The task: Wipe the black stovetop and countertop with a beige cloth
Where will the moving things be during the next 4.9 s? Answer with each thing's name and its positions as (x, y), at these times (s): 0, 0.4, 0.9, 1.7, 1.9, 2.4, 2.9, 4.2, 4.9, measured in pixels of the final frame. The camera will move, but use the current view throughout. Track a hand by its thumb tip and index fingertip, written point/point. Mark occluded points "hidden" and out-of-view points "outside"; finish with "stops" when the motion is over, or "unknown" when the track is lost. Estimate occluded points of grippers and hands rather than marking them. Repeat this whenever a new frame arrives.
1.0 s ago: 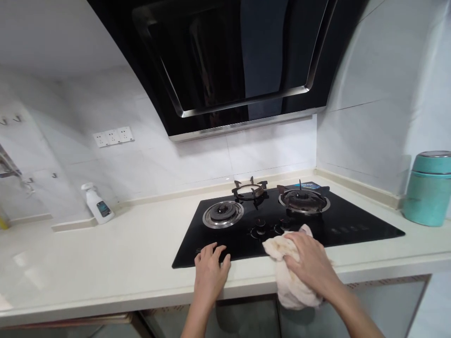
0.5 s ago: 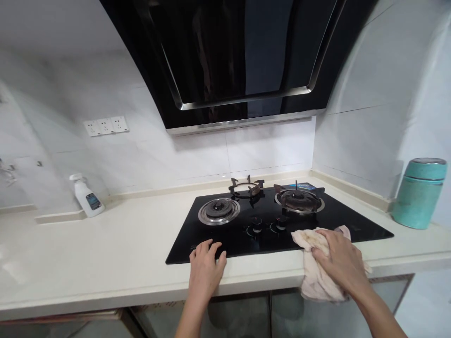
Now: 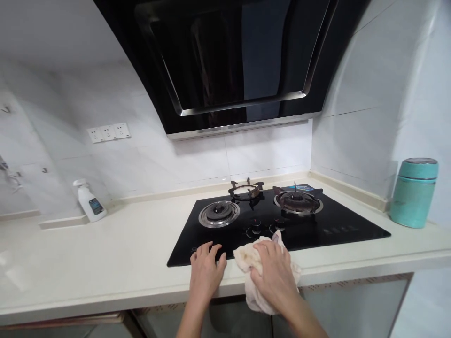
beige cloth: (262, 272) (275, 273) (317, 269) (268, 272) (266, 272) (274, 275) (298, 273) (246, 276) (237, 266)
right hand: (259, 267)/(253, 249) (273, 268)/(267, 250) (316, 254)/(315, 241) (266, 272)/(263, 252) (266, 275)/(263, 255) (274, 277)/(271, 256) (298, 267)/(299, 249) (240, 277)/(237, 257) (235, 244)/(234, 230)

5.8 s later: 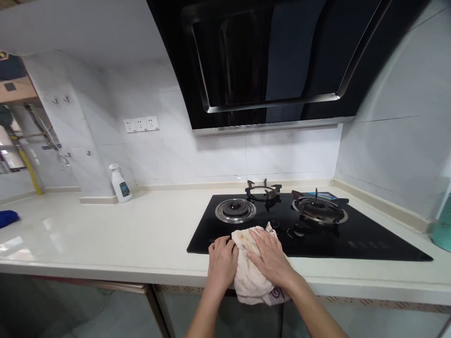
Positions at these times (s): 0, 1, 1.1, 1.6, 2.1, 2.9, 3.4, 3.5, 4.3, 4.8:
beige cloth: (256, 266) (260, 267) (261, 266) (264, 264) (258, 252) (214, 236) (183, 250) (187, 252) (291, 270) (268, 275)
left hand: (233, 246)/(237, 242) (234, 247)/(237, 244) (233, 246)/(235, 241) (273, 265)/(269, 240) (269, 242)/(260, 223) (212, 225)/(208, 218) (179, 239)/(177, 233) (181, 242)/(179, 235) (315, 292)/(294, 255) (268, 300)/(263, 264)
right hand: (249, 252)/(249, 233) (281, 248)/(275, 240) (292, 246)/(288, 238) (296, 251)/(295, 241) (296, 252)/(295, 241) (295, 251)/(294, 240) (294, 253)/(293, 241) (294, 253)/(292, 241) (308, 254)/(296, 243) (303, 252)/(296, 243)

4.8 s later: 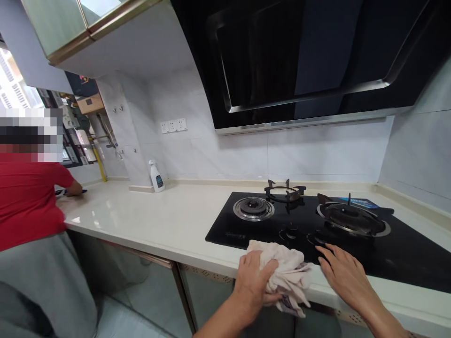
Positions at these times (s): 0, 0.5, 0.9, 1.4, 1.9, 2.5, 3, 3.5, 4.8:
beige cloth: (280, 274) (201, 253) (189, 248) (204, 222) (220, 215) (270, 240) (263, 250) (216, 243) (235, 250)
left hand: (279, 298)/(276, 262) (197, 260)/(195, 243) (184, 239)/(186, 228) (211, 214)/(202, 207) (228, 208)/(224, 204) (283, 239)/(277, 226) (276, 249)/(274, 234) (218, 233)/(215, 224) (239, 243)/(238, 230)

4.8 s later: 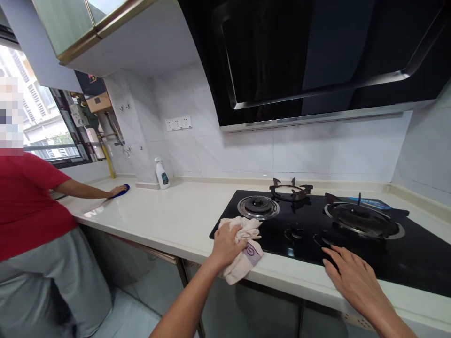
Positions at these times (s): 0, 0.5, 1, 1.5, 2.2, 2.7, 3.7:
beige cloth: (240, 248) (196, 237) (206, 248) (284, 275) (239, 261) (200, 250) (315, 286)
left hand: (243, 241)/(242, 228) (193, 228)/(190, 223) (201, 242)/(199, 236) (284, 287)/(277, 268) (232, 266)/(232, 253) (193, 245)/(193, 239) (328, 295)/(315, 274)

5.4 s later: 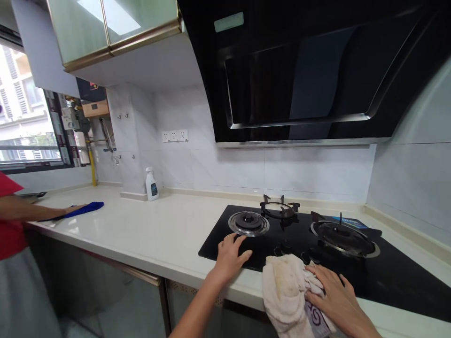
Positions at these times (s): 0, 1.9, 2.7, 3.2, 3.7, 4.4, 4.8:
beige cloth: (295, 296) (296, 298) (300, 283) (247, 268) (328, 294) (295, 288) (261, 281)
left hand: (249, 254)/(247, 239) (239, 259)/(238, 248) (238, 255)/(238, 245) (228, 255)/(234, 244) (230, 249)/(235, 244) stops
right hand: (310, 291)/(303, 271) (318, 307)/(313, 290) (292, 283)/(288, 260) (238, 273)/(237, 248) (331, 294)/(322, 273) (287, 294)/(285, 269) (259, 294)/(257, 267)

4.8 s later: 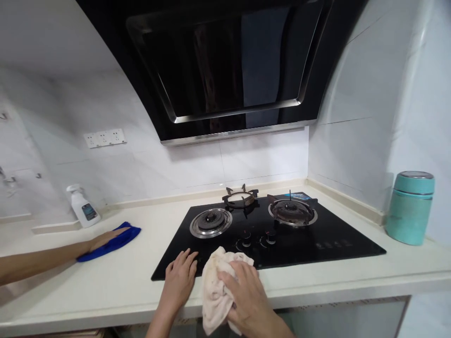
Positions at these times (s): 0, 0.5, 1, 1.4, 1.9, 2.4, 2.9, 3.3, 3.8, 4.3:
beige cloth: (224, 288) (333, 275) (296, 278) (233, 289) (295, 286) (330, 280) (217, 296) (206, 297) (204, 301) (213, 300)
left hand: (192, 263)/(197, 254) (193, 262)/(197, 254) (193, 263)/(197, 254) (194, 263)/(198, 255) (195, 264)/(199, 256) (195, 265)/(199, 256) (195, 264)/(199, 256) (194, 264)/(198, 256) (195, 265)/(198, 257) (212, 282)/(209, 259)
right hand: (223, 303)/(218, 276) (319, 269)/(315, 251) (289, 284)/(291, 268) (238, 303)/(229, 279) (316, 302)/(301, 275) (340, 291)/(330, 268) (227, 306)/(220, 281) (211, 315)/(204, 284) (216, 333)/(202, 281) (218, 316)/(207, 271)

